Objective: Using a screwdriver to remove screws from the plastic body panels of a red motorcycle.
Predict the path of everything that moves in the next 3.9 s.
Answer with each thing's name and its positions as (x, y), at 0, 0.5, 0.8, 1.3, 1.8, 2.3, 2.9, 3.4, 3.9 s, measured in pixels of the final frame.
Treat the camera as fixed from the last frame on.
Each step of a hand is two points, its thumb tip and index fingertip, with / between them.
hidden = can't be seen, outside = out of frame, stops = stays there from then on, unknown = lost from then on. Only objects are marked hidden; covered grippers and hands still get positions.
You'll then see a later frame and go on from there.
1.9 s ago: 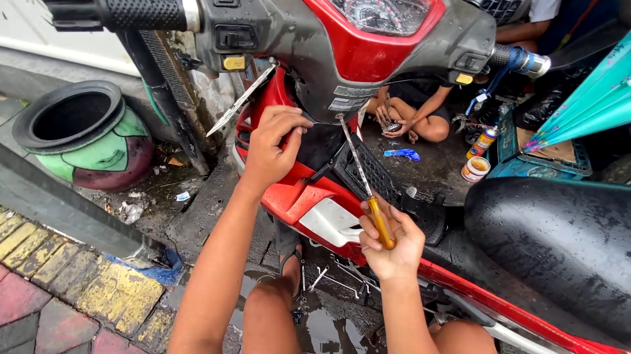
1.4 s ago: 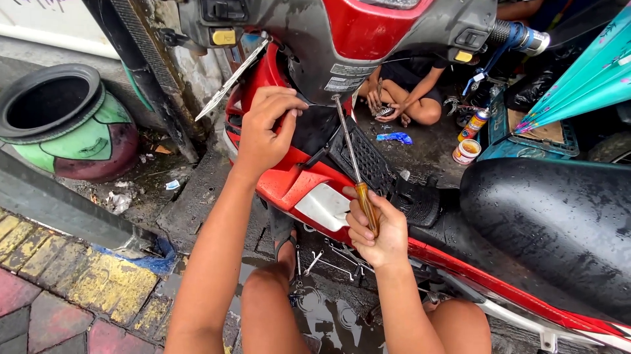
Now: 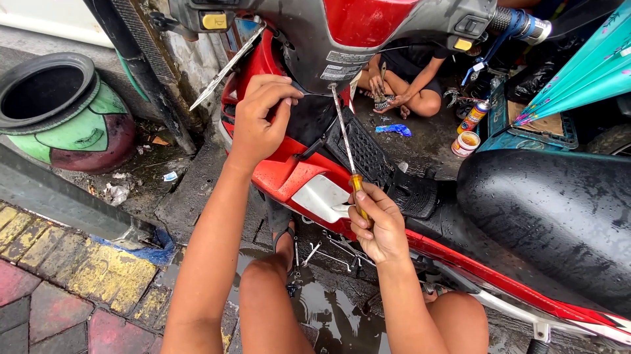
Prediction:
yellow-handled screwdriver: (350, 162) (352, 165) (349, 166) (347, 165) (348, 165) (355, 156) (374, 155) (370, 155) (367, 154)
left hand: (287, 96)/(301, 97) (287, 96)/(302, 98) (286, 96)/(301, 97) (285, 96)/(301, 97) (286, 95)/(302, 97) (289, 93)/(304, 94) (293, 92)/(307, 95) (332, 83)/(336, 80) (319, 68)/(326, 85)
right hand: (361, 195)/(353, 185) (366, 199)/(347, 184) (356, 204)/(351, 184) (356, 207)/(345, 188) (363, 203)/(343, 186) (366, 200)/(364, 180) (385, 185)/(385, 177) (379, 185)/(383, 179) (379, 189)/(384, 184)

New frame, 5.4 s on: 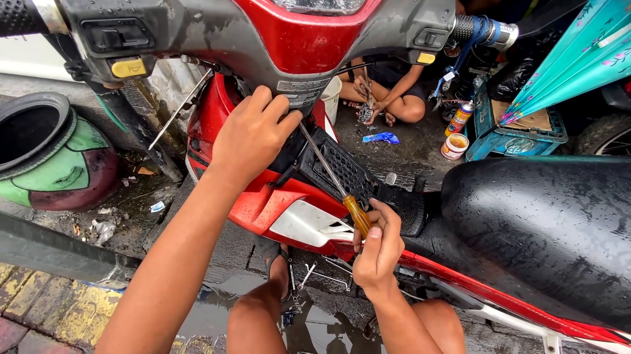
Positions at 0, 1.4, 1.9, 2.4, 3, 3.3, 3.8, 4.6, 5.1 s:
yellow-handled screwdriver: (339, 187) (335, 189) (340, 189) (340, 189) (332, 191) (330, 191) (327, 199) (338, 208) (338, 206)
left hand: (282, 112)/(288, 118) (291, 121)/(292, 119) (292, 119)/(292, 117) (289, 111)/(283, 122) (289, 110)/(282, 123) (288, 110)/(281, 123) (289, 116)/(286, 123) (296, 136)/(289, 137) (297, 135)/(287, 137)
right hand: (379, 229)/(372, 205) (348, 230)/(358, 210) (362, 225)/(362, 210) (351, 223)/(360, 209) (347, 232)/(349, 210) (345, 232)/(349, 210) (337, 237)/(343, 214) (351, 237)/(350, 215) (352, 236)/(348, 212)

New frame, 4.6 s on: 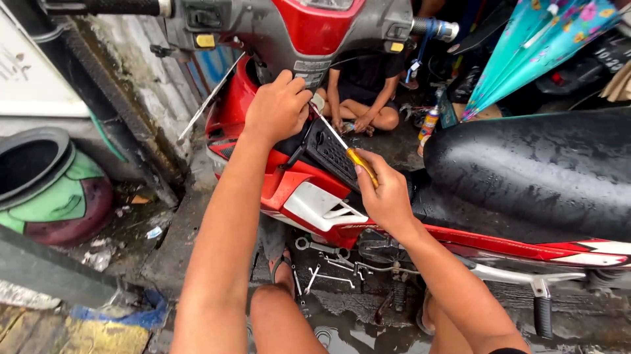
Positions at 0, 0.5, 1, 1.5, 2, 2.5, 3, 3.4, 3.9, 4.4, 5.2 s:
left hand: (307, 102)/(302, 102) (308, 100)/(300, 103) (303, 105)/(300, 103) (296, 101)/(299, 99) (284, 106)/(297, 99) (293, 102)/(296, 100) (297, 102)/(300, 99) (301, 114)/(304, 93) (300, 123)/(303, 101) stops

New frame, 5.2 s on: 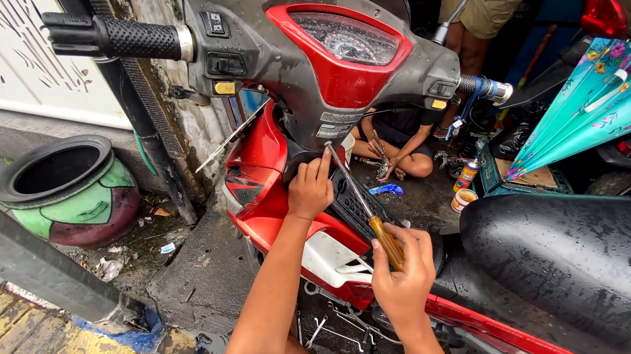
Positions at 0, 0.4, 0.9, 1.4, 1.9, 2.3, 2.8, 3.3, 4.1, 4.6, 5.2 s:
yellow-handled screwdriver: (369, 211) (368, 213) (364, 213) (367, 214) (364, 215) (366, 217) (365, 216) (361, 216) (369, 216) (377, 218) (419, 218)
left hand: (323, 175)/(327, 152) (325, 175)/(328, 153) (323, 175)/(329, 152) (323, 176)/(329, 153) (318, 162)/(320, 154) (328, 140)/(323, 147) (324, 142)/(327, 146) (326, 140)/(328, 145) (321, 142)/(330, 143) (325, 150)/(328, 148) (336, 250)/(334, 239)
right hand: (379, 241)/(388, 228) (388, 239)/(385, 223) (368, 244)/(382, 237) (376, 245)/(379, 231) (378, 244)/(377, 223) (371, 243)/(380, 225) (380, 243)/(376, 230) (370, 241)/(375, 225) (376, 240)/(383, 229) (387, 240)/(393, 228) (434, 250)/(442, 238)

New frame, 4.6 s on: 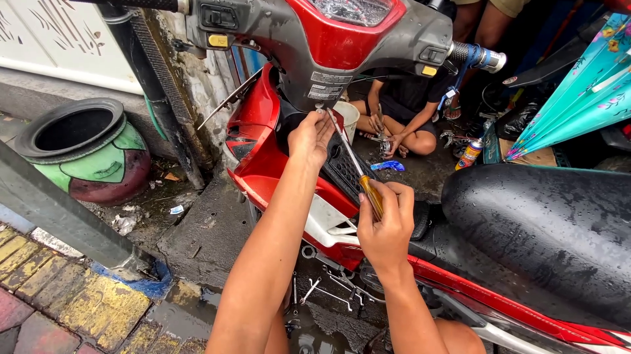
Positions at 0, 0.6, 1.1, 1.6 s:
yellow-handled screwdriver: (360, 172) (397, 173) (399, 190) (412, 228)
left hand: (321, 113)/(325, 112) (328, 209)/(328, 200) (316, 211)/(330, 213) (320, 239)/(324, 245)
right hand: (368, 192)/(373, 182) (408, 202)/(416, 191) (420, 214)/(397, 209) (417, 251)/(404, 244)

